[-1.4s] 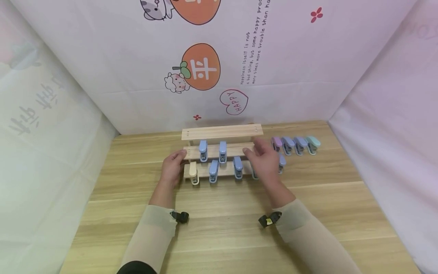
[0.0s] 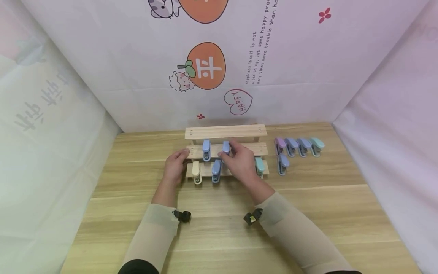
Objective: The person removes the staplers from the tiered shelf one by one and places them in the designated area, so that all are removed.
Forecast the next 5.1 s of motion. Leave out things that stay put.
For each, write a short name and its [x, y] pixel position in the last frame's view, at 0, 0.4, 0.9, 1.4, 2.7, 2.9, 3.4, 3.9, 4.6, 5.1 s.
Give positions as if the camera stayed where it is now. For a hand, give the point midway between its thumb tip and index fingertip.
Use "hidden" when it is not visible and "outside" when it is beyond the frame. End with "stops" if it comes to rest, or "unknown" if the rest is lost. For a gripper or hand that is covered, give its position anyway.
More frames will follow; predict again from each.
blue mini stapler: [226, 148] [226, 148] [226, 148] [226, 147] [247, 145] [251, 145] [260, 145] [267, 146] [277, 147] [289, 151]
right hand: [228, 146] [226, 145] [228, 143] [230, 142] [252, 140] [256, 140] [265, 141] [272, 142] [281, 144] [295, 147]

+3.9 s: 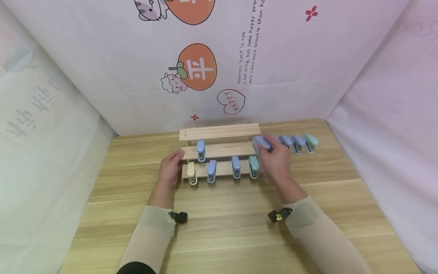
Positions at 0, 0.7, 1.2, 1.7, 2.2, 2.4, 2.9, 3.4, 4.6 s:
blue mini stapler: [261, 145] [271, 145] [283, 149] [291, 152] [291, 156] [291, 157] [291, 159] [290, 159] [289, 163]
right hand: [265, 140] [275, 142] [288, 145] [296, 148] [295, 152] [296, 154] [295, 156] [295, 156] [296, 146]

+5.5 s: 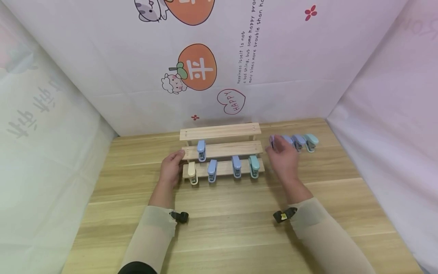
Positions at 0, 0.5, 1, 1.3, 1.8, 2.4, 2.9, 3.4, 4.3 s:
right hand: [275, 142] [263, 140] [252, 139] [248, 139] [242, 138] [232, 140] [223, 142] [213, 144] [202, 143]

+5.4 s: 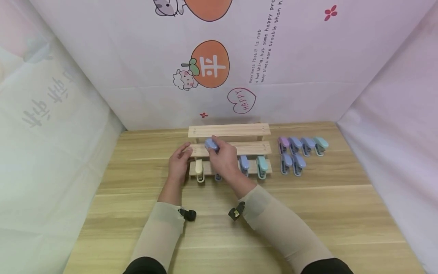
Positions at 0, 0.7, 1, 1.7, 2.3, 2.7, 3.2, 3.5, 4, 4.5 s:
blue mini stapler: [211, 145] [221, 143] [227, 141] [242, 140] [257, 140] [267, 141] [280, 142] [288, 143] [300, 146] [315, 151]
right hand: [215, 142] [226, 139] [232, 137] [248, 136] [263, 136] [274, 136] [286, 139] [294, 141] [306, 144] [322, 150]

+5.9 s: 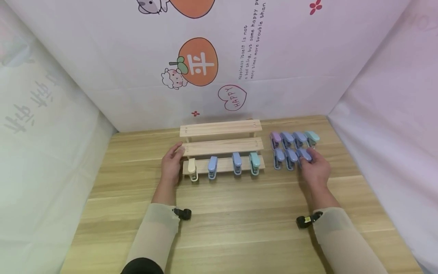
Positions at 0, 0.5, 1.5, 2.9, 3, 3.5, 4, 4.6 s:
right hand: [310, 152] [310, 151] [309, 148] [265, 157] [262, 158] [256, 158] [259, 158] [261, 158]

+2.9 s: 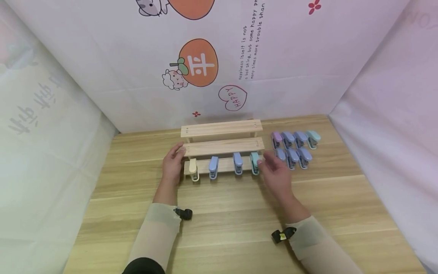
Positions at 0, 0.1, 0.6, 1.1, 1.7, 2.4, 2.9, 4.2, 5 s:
mint green mini stapler: [255, 163] [255, 163] [256, 160] [256, 160] [258, 161] [265, 158] [280, 156] [315, 152] [320, 153]
right hand: [265, 157] [263, 157] [257, 158] [259, 157] [261, 158] [270, 155] [284, 153] [320, 148] [326, 149]

